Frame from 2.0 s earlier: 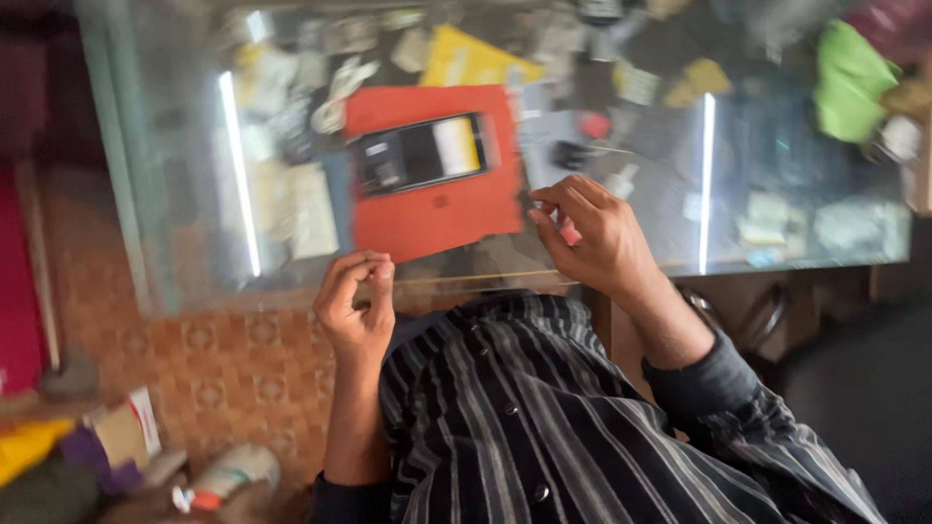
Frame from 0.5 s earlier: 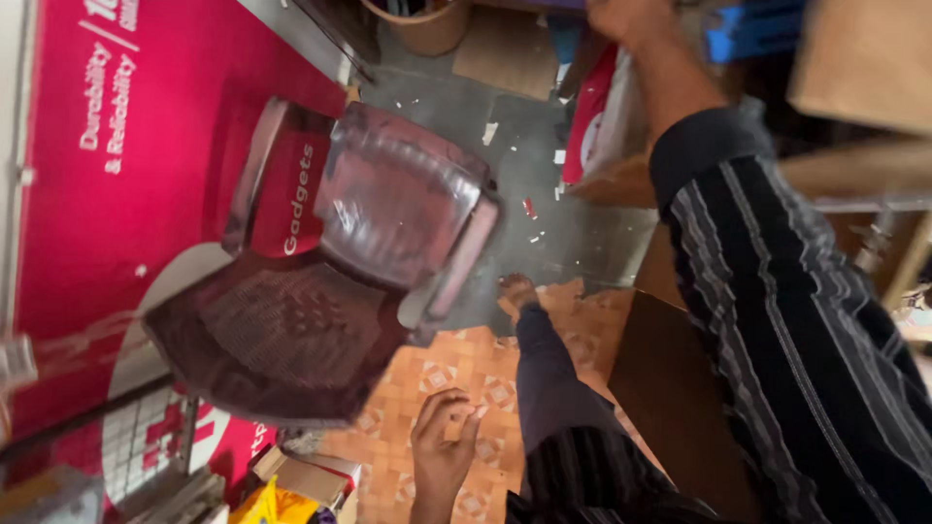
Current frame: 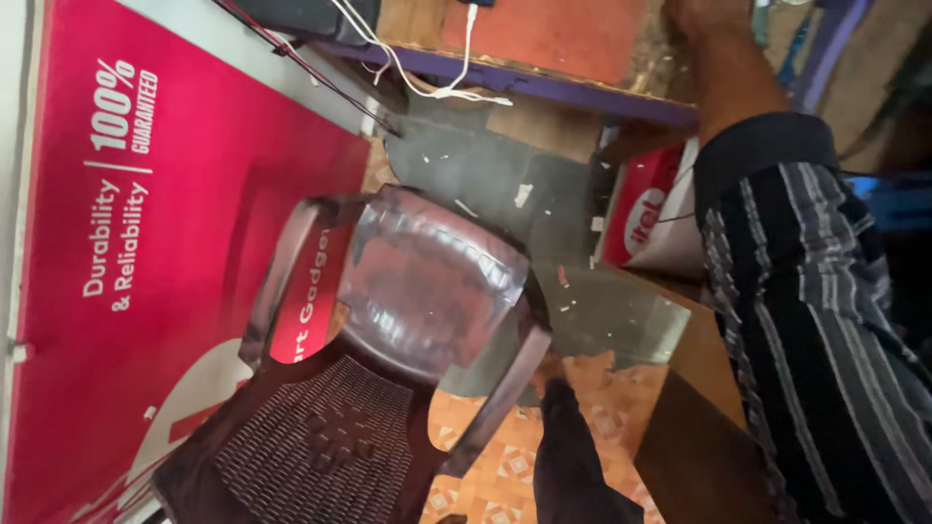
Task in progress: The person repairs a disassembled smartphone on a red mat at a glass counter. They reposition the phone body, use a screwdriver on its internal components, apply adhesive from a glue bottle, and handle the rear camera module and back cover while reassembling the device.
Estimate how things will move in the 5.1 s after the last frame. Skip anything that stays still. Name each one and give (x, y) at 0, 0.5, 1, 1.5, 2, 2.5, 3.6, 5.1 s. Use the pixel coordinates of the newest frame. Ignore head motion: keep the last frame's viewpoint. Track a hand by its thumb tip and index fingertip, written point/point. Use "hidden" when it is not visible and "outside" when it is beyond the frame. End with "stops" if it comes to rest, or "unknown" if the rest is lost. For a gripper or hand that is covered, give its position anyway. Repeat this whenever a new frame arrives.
left hand: (483, 482)/(478, 481) outside outside outside outside outside outside outside

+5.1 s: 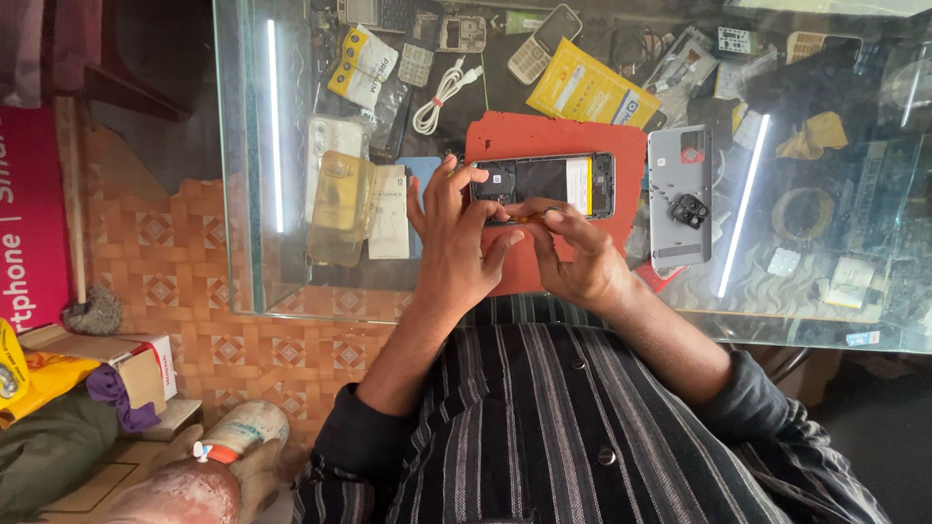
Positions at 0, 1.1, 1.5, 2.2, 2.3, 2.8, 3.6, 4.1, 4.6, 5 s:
orange precision screwdriver: (530, 218) (579, 218) (565, 241) (536, 237) (541, 237) (539, 239) (560, 235) (584, 223) (580, 228) (564, 244)
left hand: (520, 232)/(499, 221) (496, 226)/(489, 218) (517, 241)/(483, 212) (510, 233)/(482, 199) (510, 233)/(480, 200) (509, 231)/(477, 194) (505, 251)/(492, 235) (525, 238)/(519, 234) (504, 247)/(493, 238) (513, 249)/(479, 236)
right hand: (533, 225)/(550, 213) (573, 228)/(617, 210) (552, 248)/(606, 243) (534, 241)/(549, 237) (535, 240)/(558, 237) (534, 242)/(553, 239) (551, 242)/(581, 234) (578, 231)/(617, 216) (573, 240)/(618, 220) (555, 253)/(605, 241)

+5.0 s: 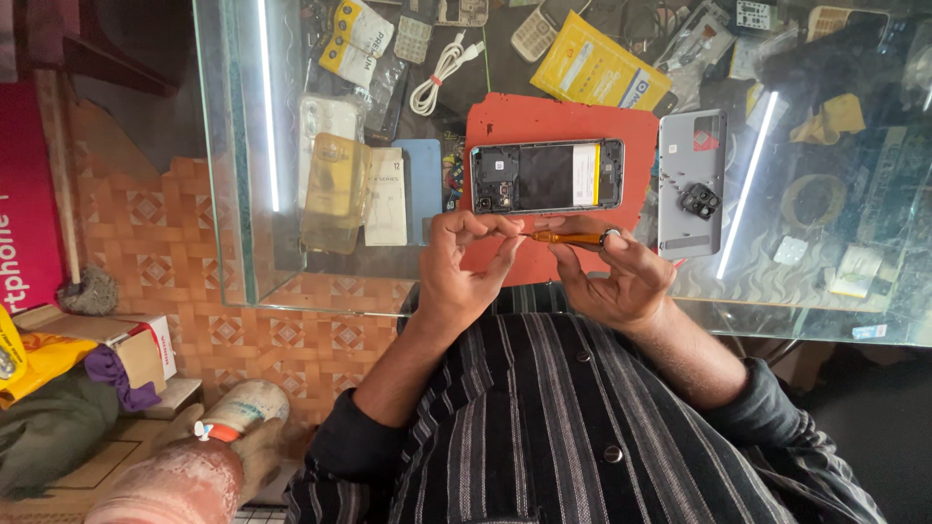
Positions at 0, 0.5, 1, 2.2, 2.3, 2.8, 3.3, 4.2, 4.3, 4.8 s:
orange precision screwdriver: (569, 237) (556, 235) (534, 211) (522, 205) (525, 202) (517, 200) (560, 188) (642, 164) (722, 151) (691, 177)
opened smartphone body: (546, 176) (546, 176) (546, 176) (547, 177) (547, 177) (546, 178) (541, 174) (559, 191) (564, 191) (567, 192)
left hand: (515, 239)/(480, 227) (520, 230)/(484, 219) (491, 219)/(492, 197) (511, 215)/(477, 143) (511, 215)/(474, 142) (511, 212)/(477, 142) (498, 206)/(466, 147) (524, 227)/(494, 159) (526, 226)/(499, 159) (508, 210)/(487, 160)
right hand: (558, 246)/(614, 237) (547, 244)/(577, 239) (536, 216)/(552, 208) (509, 220)/(540, 198) (512, 213)/(543, 184) (501, 220)/(520, 199) (500, 226)/(507, 202) (654, 205)/(669, 142) (713, 175)/(719, 154) (690, 190)/(692, 176)

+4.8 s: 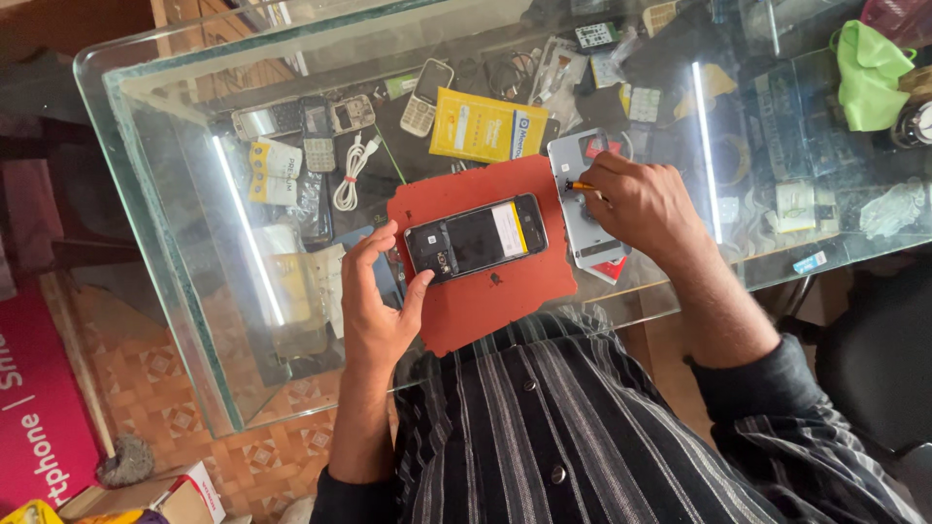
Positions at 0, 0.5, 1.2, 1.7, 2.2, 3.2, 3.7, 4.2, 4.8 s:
orange precision screwdriver: (584, 186) (580, 187) (555, 186) (513, 279) (522, 267) (508, 290) (443, 219) (443, 221) (432, 219)
left hand: (430, 272)/(390, 239) (437, 277)/(423, 268) (476, 299)/(464, 290) (482, 313)/(483, 298) (466, 298)/(464, 285) (473, 298)/(459, 292) (425, 254)/(439, 229) (421, 264)/(441, 223) (459, 280)/(399, 226)
right hand: (588, 198)/(585, 185) (585, 197)/(584, 186) (565, 206)/(566, 196) (499, 296)/(522, 296) (514, 273)/(538, 237) (501, 297)/(537, 282) (456, 224)/(454, 212) (453, 230)/(452, 215) (441, 230)/(442, 203)

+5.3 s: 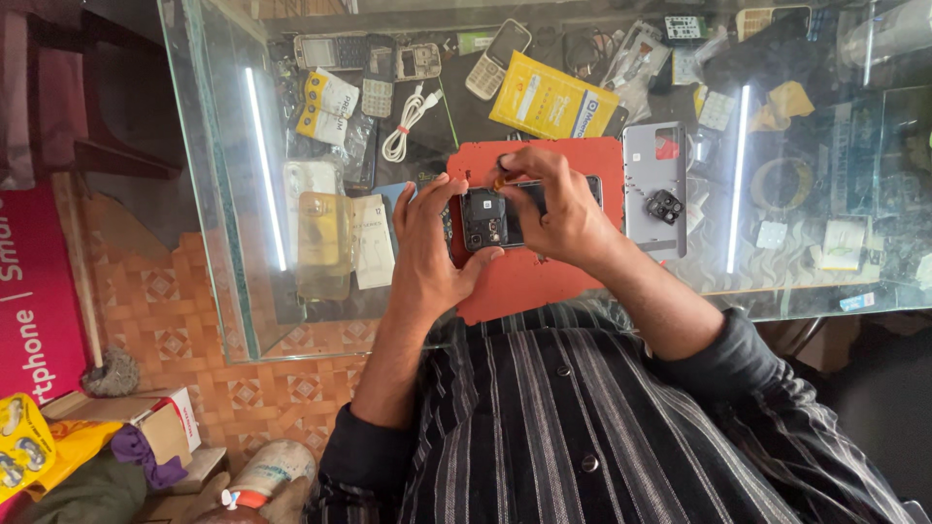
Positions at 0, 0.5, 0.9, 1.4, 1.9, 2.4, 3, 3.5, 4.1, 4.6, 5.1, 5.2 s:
orange precision screwdriver: (498, 180) (496, 183) (535, 168) (587, 148) (679, 185) (665, 178) (538, 242) (565, 261) (572, 266) (562, 268) (529, 226) (520, 212)
left hand: (504, 254)/(458, 184) (505, 252)/(457, 182) (504, 251)/(460, 185) (506, 252)/(455, 183) (505, 249)/(457, 180) (506, 251)/(473, 222) (516, 281)/(515, 271) (513, 264)/(505, 255) (515, 271)/(508, 261) (514, 271)/(506, 260) (495, 241)/(504, 217) (485, 237)/(501, 211)
right hand: (501, 195)/(522, 164) (497, 199)/(511, 179) (484, 202)/(499, 186) (591, 169)/(601, 132) (686, 193)/(685, 184) (664, 193)/(680, 175) (550, 262)/(547, 255) (548, 272)/(605, 265) (555, 273)/(617, 266) (545, 276)/(605, 268) (531, 235)/(541, 229) (526, 220)/(537, 214)

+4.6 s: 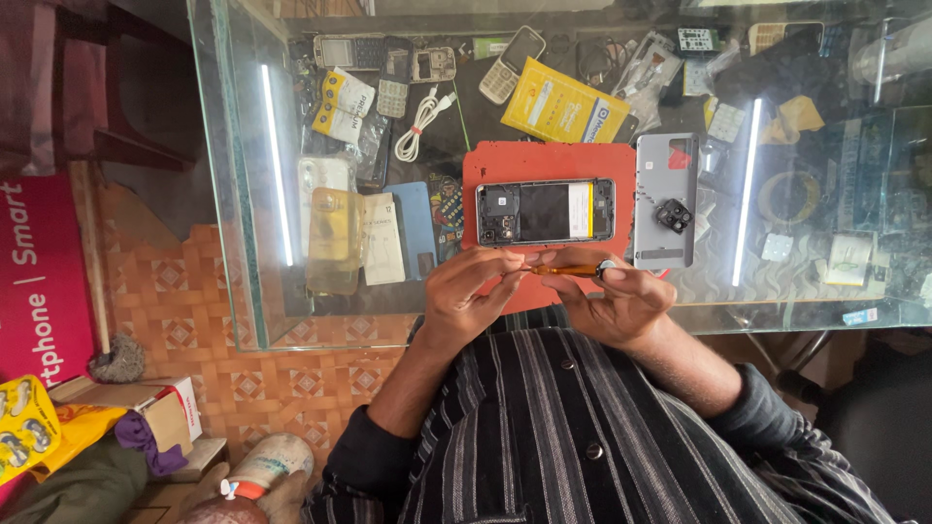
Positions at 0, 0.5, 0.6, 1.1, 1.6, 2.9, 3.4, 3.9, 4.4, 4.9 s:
orange precision screwdriver: (568, 269) (537, 228) (528, 214) (525, 214) (528, 212) (588, 225) (560, 243) (524, 215) stops
left hand: (520, 271)/(513, 261) (503, 241)/(513, 219) (493, 237)/(510, 212) (489, 241)/(508, 218) (490, 238)/(501, 214) (509, 237)/(472, 233) (518, 244)/(478, 236) (490, 229)/(486, 201) (485, 234)/(486, 211) (487, 235)/(487, 214)
right hand: (550, 277)/(610, 271) (538, 237)/(549, 231) (534, 222)/(545, 216) (532, 218)/(533, 210) (532, 218)/(546, 211) (576, 234)/(628, 226) (545, 253)/(590, 249) (529, 221)/(537, 212) stops

